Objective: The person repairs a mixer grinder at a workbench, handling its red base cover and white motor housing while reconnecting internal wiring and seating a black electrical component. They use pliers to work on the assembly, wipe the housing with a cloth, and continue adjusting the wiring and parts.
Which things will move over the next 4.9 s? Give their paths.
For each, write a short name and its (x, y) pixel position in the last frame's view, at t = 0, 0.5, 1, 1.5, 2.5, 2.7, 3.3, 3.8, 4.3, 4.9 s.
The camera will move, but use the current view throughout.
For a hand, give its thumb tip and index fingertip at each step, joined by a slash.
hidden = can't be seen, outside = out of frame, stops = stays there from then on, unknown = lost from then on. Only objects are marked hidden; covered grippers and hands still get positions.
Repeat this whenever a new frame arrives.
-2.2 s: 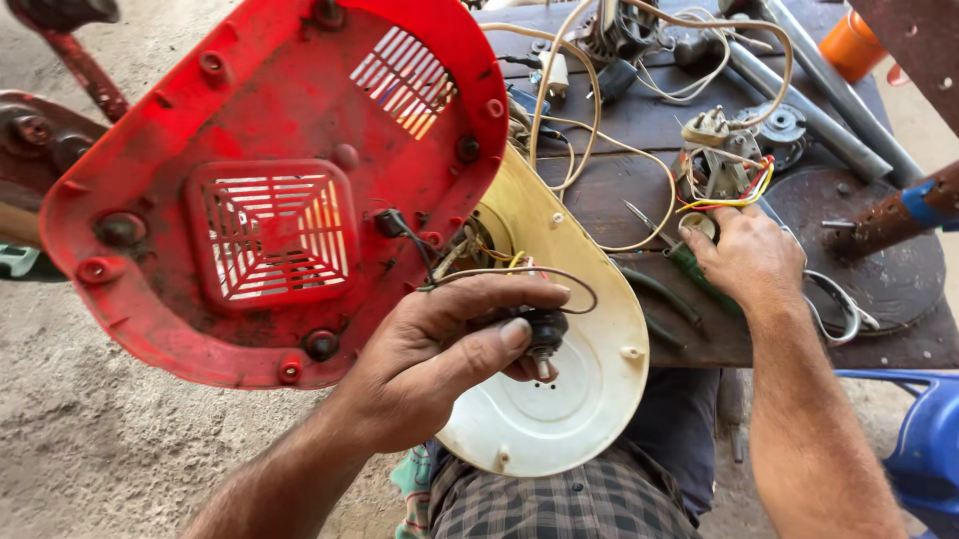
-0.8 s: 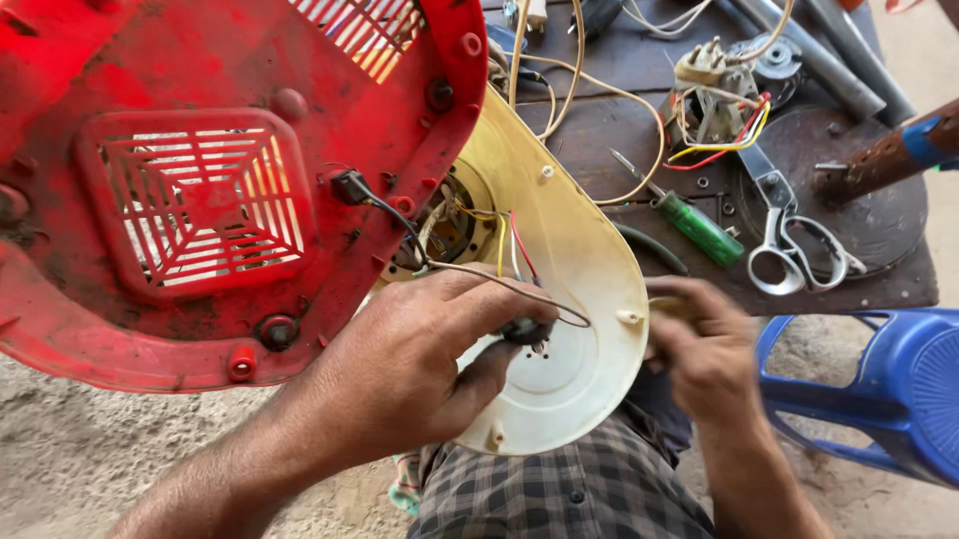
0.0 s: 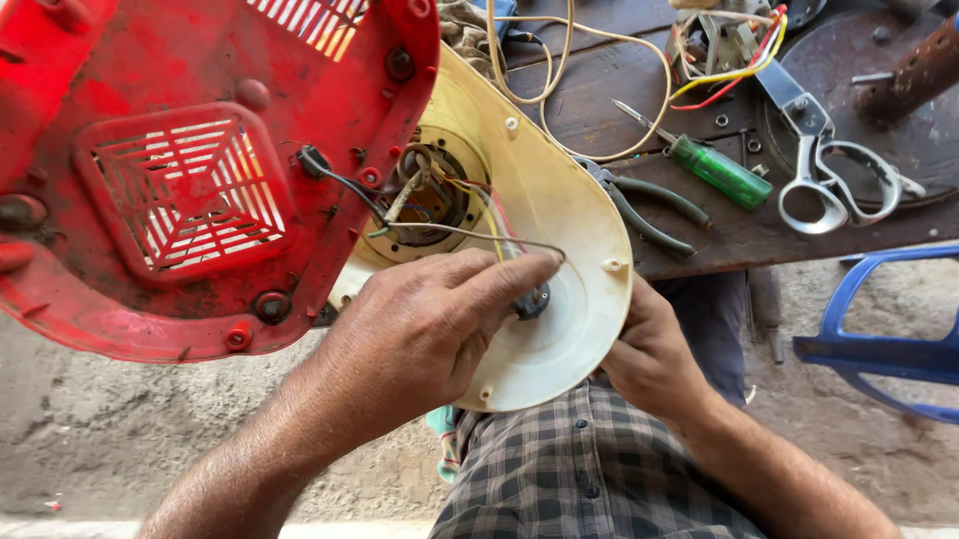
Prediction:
cream motor housing: (509, 240) (518, 234) (499, 234) (506, 251) (463, 229) (463, 223) (453, 207) (455, 206) (453, 204) (509, 235)
black rotary switch: (529, 299) (522, 293) (512, 305) (512, 304) (464, 263) (465, 265) (460, 251) (458, 251) (457, 250) (502, 282)
left hand: (506, 324)/(547, 269) (507, 338)/(537, 302) (484, 354)/(534, 312) (494, 333)/(515, 299) (440, 289)/(462, 248) (442, 292)/(464, 253) (437, 279)/(461, 243) (436, 281)/(460, 242) (436, 279)/(457, 238) (482, 395)/(501, 244)
right hand: (576, 329)/(569, 287) (552, 342)/(536, 320) (532, 361)/(531, 326) (546, 326)/(538, 289) (516, 291)/(497, 260) (508, 289)/(497, 256) (522, 291)/(504, 248) (484, 289)/(472, 261) (490, 298)/(510, 272) (478, 311)/(511, 231)

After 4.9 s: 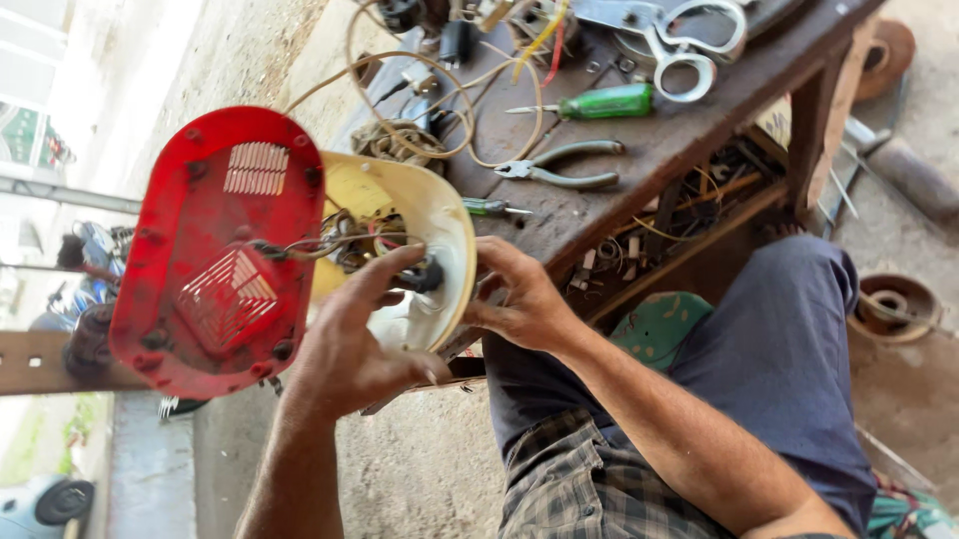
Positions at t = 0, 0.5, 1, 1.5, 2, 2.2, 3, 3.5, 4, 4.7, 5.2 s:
cream motor housing: (408, 240) (395, 238) (410, 305) (398, 245) (392, 233) (376, 241) (326, 255) (347, 255) (368, 245) stops
red base cover: (217, 252) (217, 252) (217, 252) (217, 252) (217, 252) (217, 252) (175, 279) (185, 281) stops
black rotary switch: (423, 275) (419, 271) (419, 268) (419, 265) (435, 255) (419, 264) (317, 261) hidden hidden hidden hidden
round cream control knob: hidden hidden hidden hidden (535, 382) (514, 359) (428, 275) (403, 250) (412, 279) (375, 288) (364, 294)
left hand: (447, 368)/(415, 251) (464, 318)/(430, 255) (452, 339)/(420, 280) (458, 330)/(430, 262) (461, 309)/(461, 266) (448, 313)/(447, 273) (346, 308)/(333, 264) (351, 320)/(307, 257) (337, 352)/(294, 285) (338, 353)/(296, 282) (338, 349)/(299, 279)
right hand: (440, 311)/(437, 241) (409, 277)/(410, 236) (553, 380)/(569, 370) (569, 406)/(546, 393) (498, 394)/(497, 374) (485, 364)/(474, 352) (440, 288)/(426, 255) (416, 257)/(396, 218) (427, 286)/(412, 259) (395, 296)/(404, 279) (379, 316)/(379, 285)

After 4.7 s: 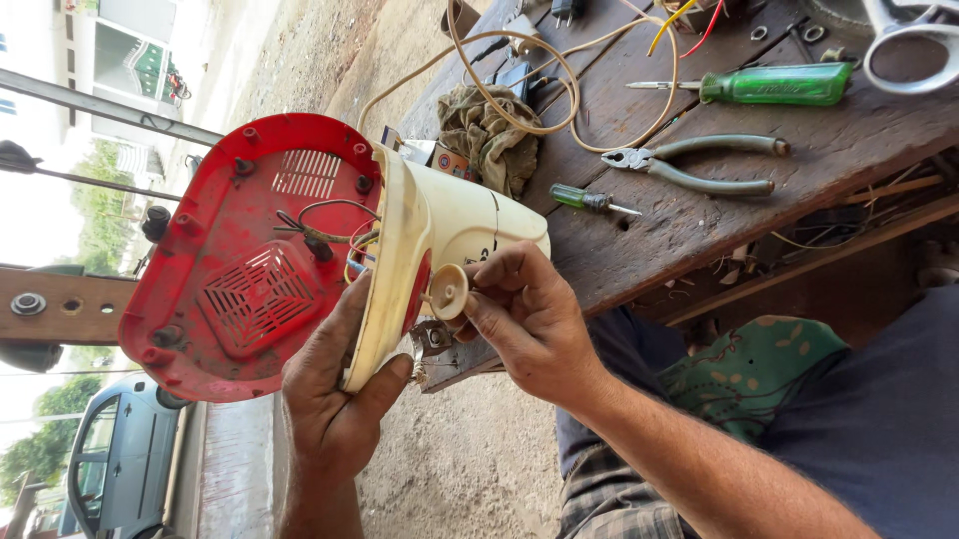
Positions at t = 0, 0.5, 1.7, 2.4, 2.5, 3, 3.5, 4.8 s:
red base cover: (258, 258) (256, 259) (258, 260) (242, 275) (241, 275) (245, 273) (253, 272) (253, 276)
round cream control knob: (448, 290) (435, 297) (444, 304) (435, 311) stops
left hand: (401, 360)/(363, 277) (402, 356)/(367, 273) (400, 370)/(365, 297) (411, 371)/(386, 296) (409, 373)/(386, 297) (408, 370)/(382, 298) (410, 371)/(382, 298) (409, 379)/(381, 306)
right hand: (469, 302)/(481, 283) (449, 323)/(453, 289) (458, 320)/(464, 294) (447, 330)/(451, 314) (445, 331)/(450, 309) (437, 326)/(445, 305) (437, 344)/(449, 292) (435, 338)/(448, 331)

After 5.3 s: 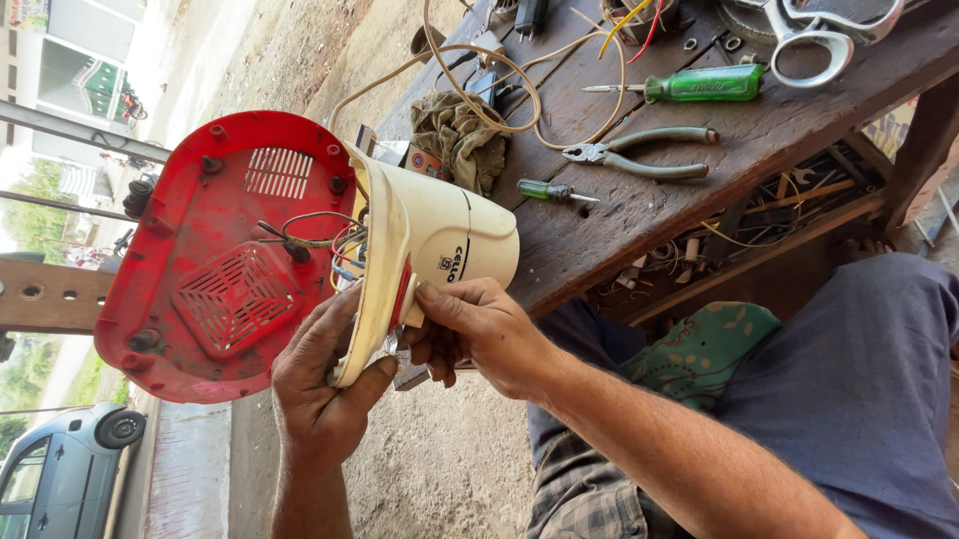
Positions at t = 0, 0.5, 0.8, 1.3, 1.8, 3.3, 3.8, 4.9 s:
right hand: (428, 289)/(411, 334) (407, 343)/(421, 290) (403, 331)/(424, 292) (404, 330)/(426, 299) (424, 304)/(425, 331) (427, 320)/(430, 300) (433, 320)/(435, 293) (413, 328)/(426, 284)

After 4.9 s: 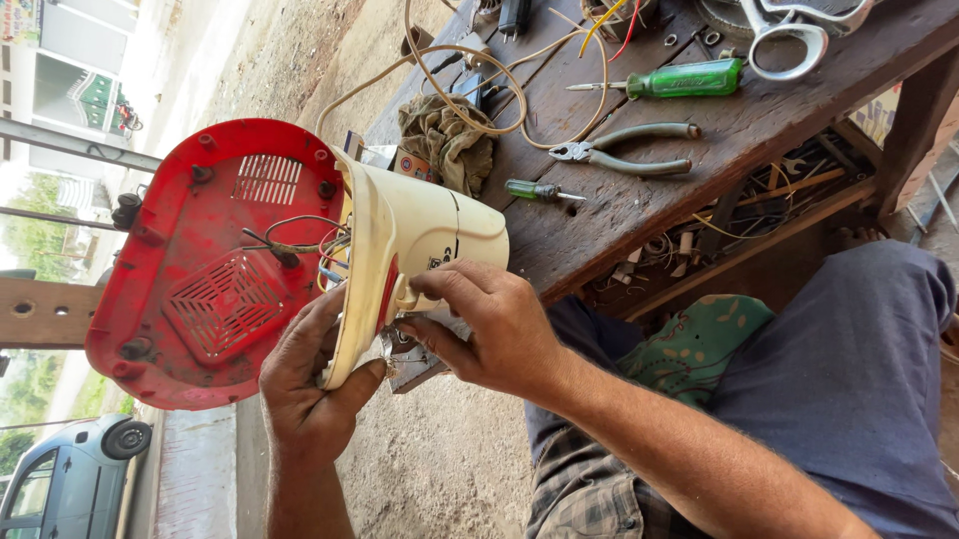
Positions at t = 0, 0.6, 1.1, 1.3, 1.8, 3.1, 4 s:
cream motor housing: (412, 243) (415, 259) (434, 271) (461, 284) (465, 288) stops
red base cover: (222, 264) (230, 267) (275, 269) stops
black rotary switch: hidden (412, 312) (441, 329) (477, 349) (482, 360) (481, 367) (483, 360)
left hand: (378, 367)/(343, 290) (372, 368)/(360, 295) (435, 369)/(402, 253) (475, 395)/(451, 276) (490, 401)/(459, 292) (470, 400)/(482, 349) (465, 396)/(478, 360)
right hand: (405, 325)/(416, 282) (432, 347)/(440, 284) (478, 366)/(504, 306) (511, 377)/(538, 313) (511, 396)/(552, 333) (505, 383)/(514, 350) (502, 383)/(509, 350)

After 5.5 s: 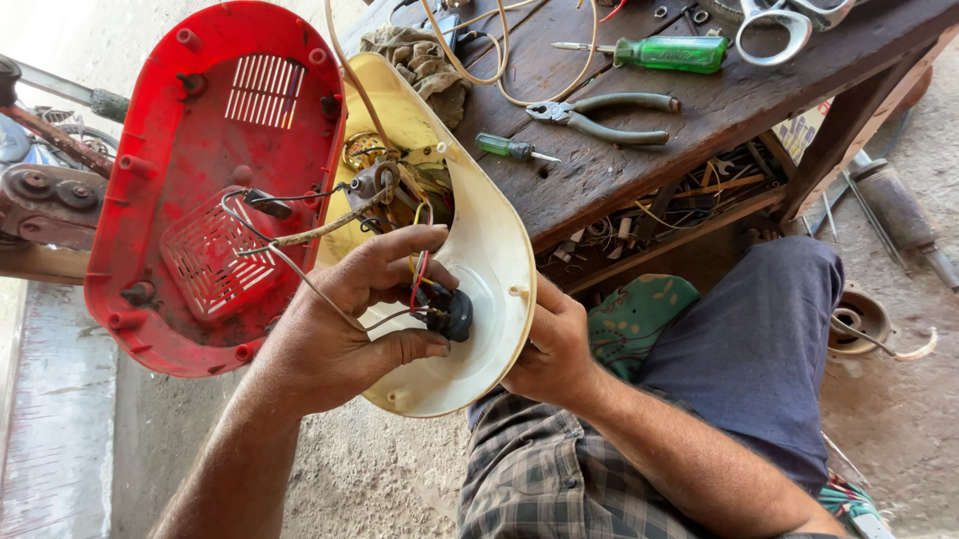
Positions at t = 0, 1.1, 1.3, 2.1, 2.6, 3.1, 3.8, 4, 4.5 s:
cream motor housing: (435, 240) (435, 223) (437, 221) (434, 221) (434, 220) (435, 219) (432, 219) (434, 219) (415, 201)
black rotary switch: (450, 314) (454, 282) (454, 282) (453, 285) (456, 292) (457, 295) (458, 292) (462, 297) (426, 259)
left hand: (440, 353)/(439, 235) (391, 354)/(324, 343) (503, 441)/(410, 342) (484, 369)/(460, 288) (447, 332)/(452, 251) (454, 338)/(470, 270) (460, 326)/(477, 270) (466, 343)/(475, 263) (439, 332)/(399, 219)
right hand: (460, 335)/(472, 297) (471, 316)/(482, 271) (473, 314)/(483, 270) (472, 321)/(479, 270) (473, 322)/(480, 269) (474, 323)/(478, 278) (475, 335)/(476, 279) (476, 333)/(475, 281) (458, 294)/(453, 242)

